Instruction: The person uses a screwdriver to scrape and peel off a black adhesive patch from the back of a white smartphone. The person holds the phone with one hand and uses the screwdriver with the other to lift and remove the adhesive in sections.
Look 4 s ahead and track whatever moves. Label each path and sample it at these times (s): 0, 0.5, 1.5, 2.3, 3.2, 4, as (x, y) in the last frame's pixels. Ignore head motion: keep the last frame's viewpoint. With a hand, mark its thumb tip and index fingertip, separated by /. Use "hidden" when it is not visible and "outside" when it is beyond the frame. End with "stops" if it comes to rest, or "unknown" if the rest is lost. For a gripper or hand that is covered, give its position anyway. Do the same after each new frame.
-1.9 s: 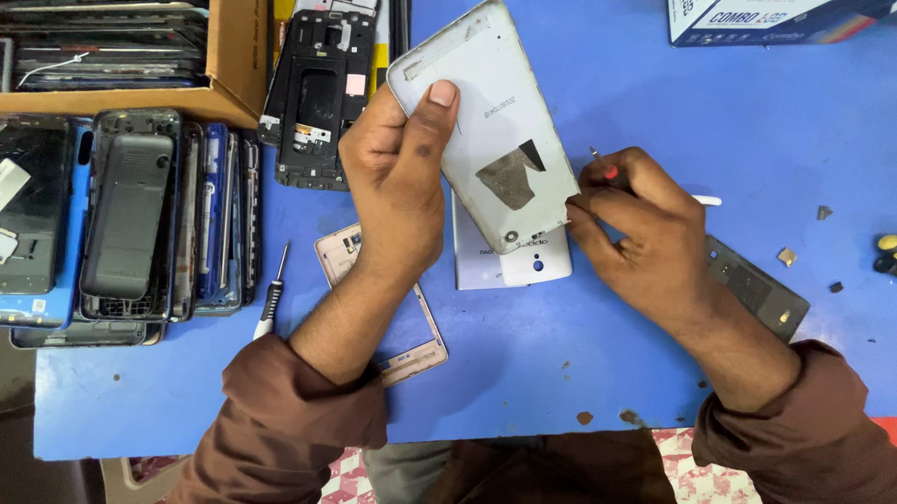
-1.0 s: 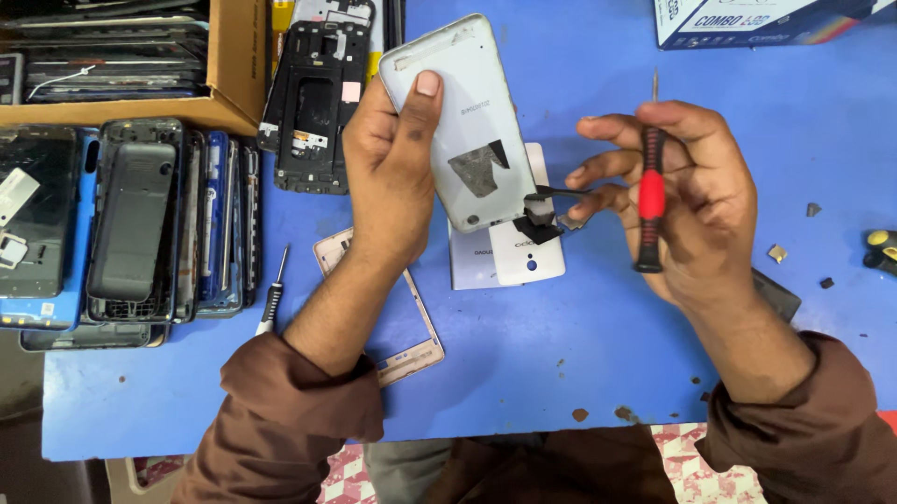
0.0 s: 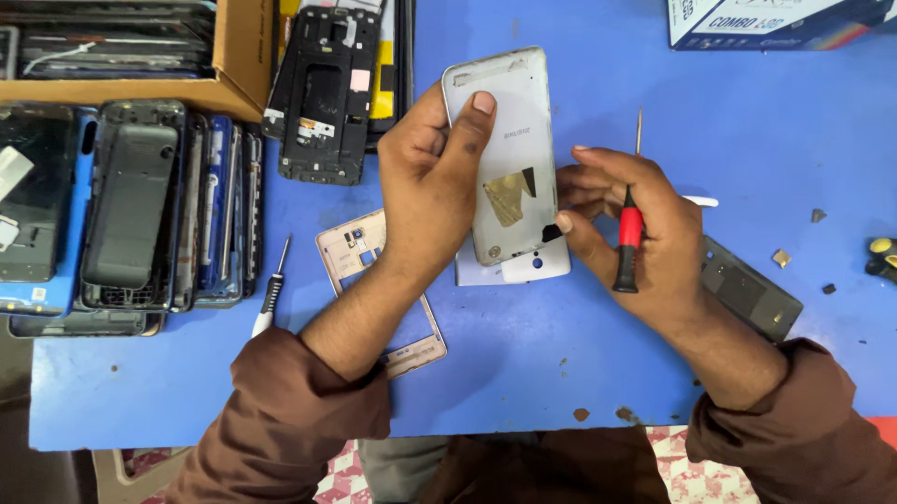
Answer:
white phone back cover: (505, 154) (526, 180) (529, 185) (526, 190) (576, 116) (559, 126)
red and black screwdriver: (631, 213) (601, 247) (598, 249) (626, 245) (697, 205) (662, 234)
left hand: (483, 98)/(507, 93) (476, 123)/(528, 80) (449, 144)/(548, 103) (438, 118)/(552, 96) (554, 145)/(462, 36) (575, 185)/(529, 78)
right hand: (563, 216)/(582, 151) (531, 249)/(558, 180) (528, 256)/(559, 186) (567, 239)/(576, 178) (624, 183)/(646, 138) (589, 214)/(619, 163)

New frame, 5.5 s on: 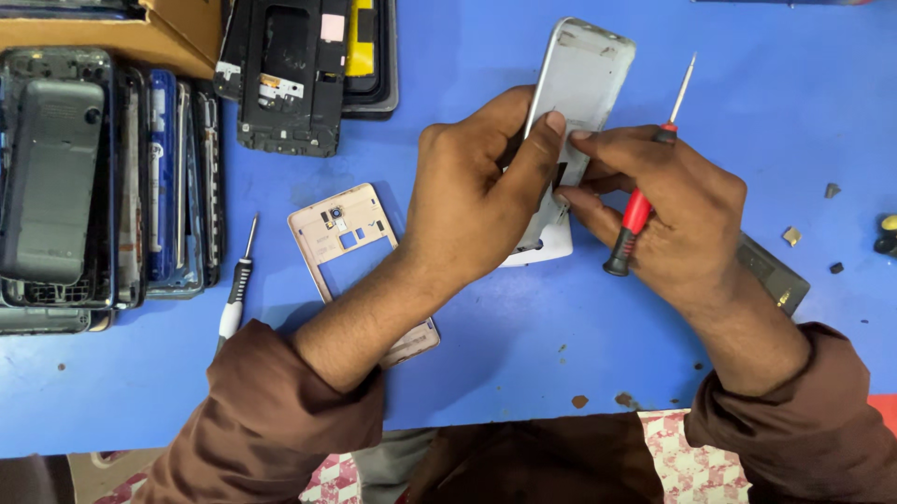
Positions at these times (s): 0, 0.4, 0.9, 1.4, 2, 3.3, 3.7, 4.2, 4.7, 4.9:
white phone back cover: (568, 133) (567, 134) (557, 134) (565, 133) (563, 133) (540, 110) (535, 108) (529, 94) (547, 99) (543, 84)
red and black screwdriver: (645, 189) (635, 196) (634, 200) (631, 205) (629, 206) (740, 169) (758, 176) (738, 156) (746, 200) (705, 208)
left hand: (556, 115)/(571, 108) (546, 121)/(551, 144) (539, 116)/(546, 134) (548, 122)/(535, 158) (547, 116)/(536, 149) (517, 82)/(553, 81) (516, 77)/(543, 74) (509, 65)/(537, 71) (529, 80)/(550, 84) (527, 74)/(547, 71)
right hand: (559, 195)/(585, 139) (558, 197)/(587, 168) (557, 209)/(581, 173) (554, 199)/(583, 192) (555, 197)/(585, 196) (689, 184)/(677, 182) (727, 178)/(697, 212) (660, 137)/(670, 121) (713, 171)/(677, 121) (647, 173)/(654, 126)

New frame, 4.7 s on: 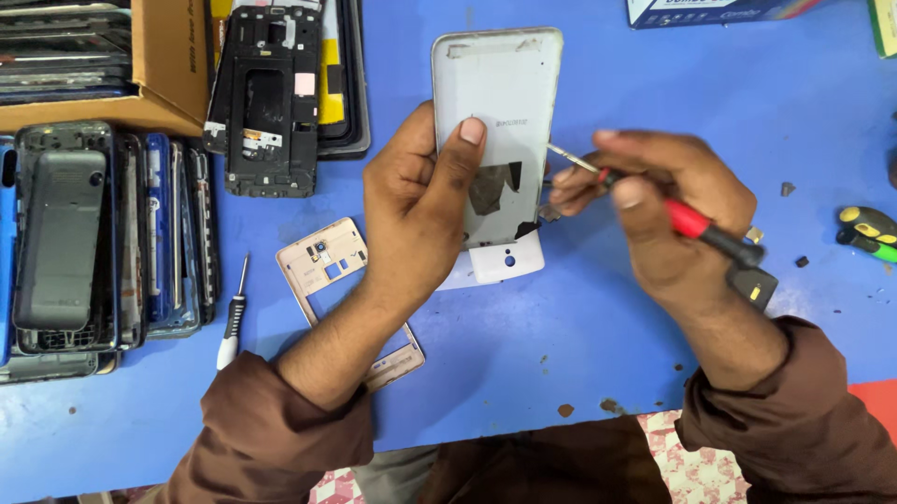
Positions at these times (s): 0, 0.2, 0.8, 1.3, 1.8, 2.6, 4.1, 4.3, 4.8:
white phone back cover: (493, 136) (486, 125) (506, 132) (531, 127) (521, 143) (510, 138) (517, 140) (516, 140) (538, 168)
red and black screwdriver: (666, 210) (635, 219) (625, 174) (664, 163) (653, 181) (639, 207) (646, 227) (652, 207) (668, 176)
left hand: (473, 122)/(496, 123) (469, 118)/(490, 113) (499, 143)/(488, 102) (500, 141)/(480, 105) (543, 170)/(543, 146) (551, 173)/(549, 150) (547, 183)/(548, 163) (553, 187)/(553, 164) (516, 142)/(479, 69)
right hand: (631, 188)/(604, 146) (582, 192)/(584, 152) (555, 192)/(569, 132) (592, 148)/(600, 106) (588, 167)/(595, 136) (577, 185)/(585, 157) (588, 197)/(596, 170) (593, 180)/(601, 156) (604, 157)/(615, 134)

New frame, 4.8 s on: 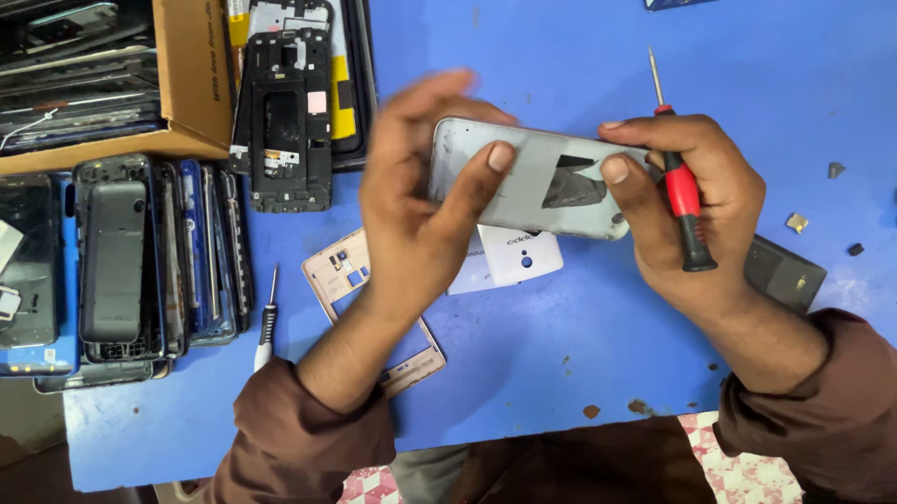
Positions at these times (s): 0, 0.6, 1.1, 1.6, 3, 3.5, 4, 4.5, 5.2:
white phone back cover: (535, 178) (538, 158) (553, 183) (541, 155) (529, 127) stops
red and black screwdriver: (678, 175) (697, 152) (709, 162) (681, 209) (649, 224) (655, 217) (655, 220) (660, 217) (665, 213)
left hand: (504, 157)/(465, 87) (475, 134)/(474, 133) (539, 200)/(567, 161) (523, 178)/(543, 135) (509, 167)/(521, 123) (513, 172)/(524, 129) (508, 166)/(517, 126) (512, 174)/(522, 135) (508, 173)/(514, 127)
right hand: (608, 160)/(620, 135) (616, 139)/(642, 96) (659, 148)/(670, 76) (643, 177)/(651, 128) (582, 191)/(593, 177) (583, 189)/(598, 172) (591, 188)/(598, 180) (589, 185)/(596, 173) (597, 185)/(603, 173)

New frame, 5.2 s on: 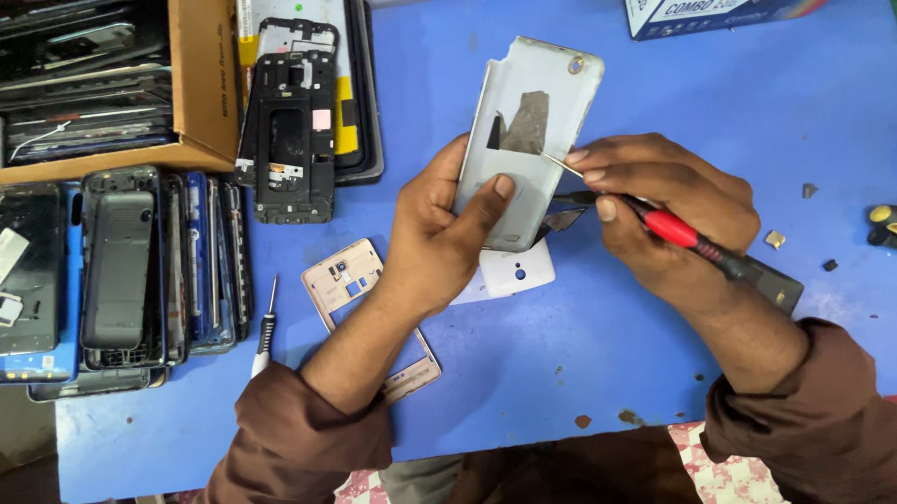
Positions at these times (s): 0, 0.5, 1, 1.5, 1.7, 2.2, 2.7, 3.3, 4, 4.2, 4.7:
white phone back cover: (527, 143) (537, 152) (530, 171) (533, 169) (531, 170) (536, 170) (533, 172) (524, 169) (528, 173) (533, 173) (537, 177)
red and black screwdriver: (655, 220) (610, 245) (603, 265) (607, 260) (603, 260) (605, 262) (604, 264) (612, 257) (605, 256) (616, 266) (623, 270)
left hand: (507, 183)/(512, 140) (529, 208)/(523, 125) (459, 172)/(552, 123) (464, 169)/(549, 126) (468, 168)/(549, 123) (479, 169)/(559, 123) (475, 168)/(554, 123) (458, 159)/(544, 130) (470, 166)/(543, 134) (470, 167)/(551, 122) (474, 176)/(556, 122)
right hand: (591, 193)/(596, 183) (555, 224)/(561, 205) (542, 237)/(547, 228) (545, 229)/(551, 226) (541, 226)/(546, 223) (545, 224)/(548, 222) (542, 222)/(540, 223) (549, 255)/(549, 213) (549, 239)/(560, 211) (552, 252)/(559, 228) (557, 249)/(568, 234)

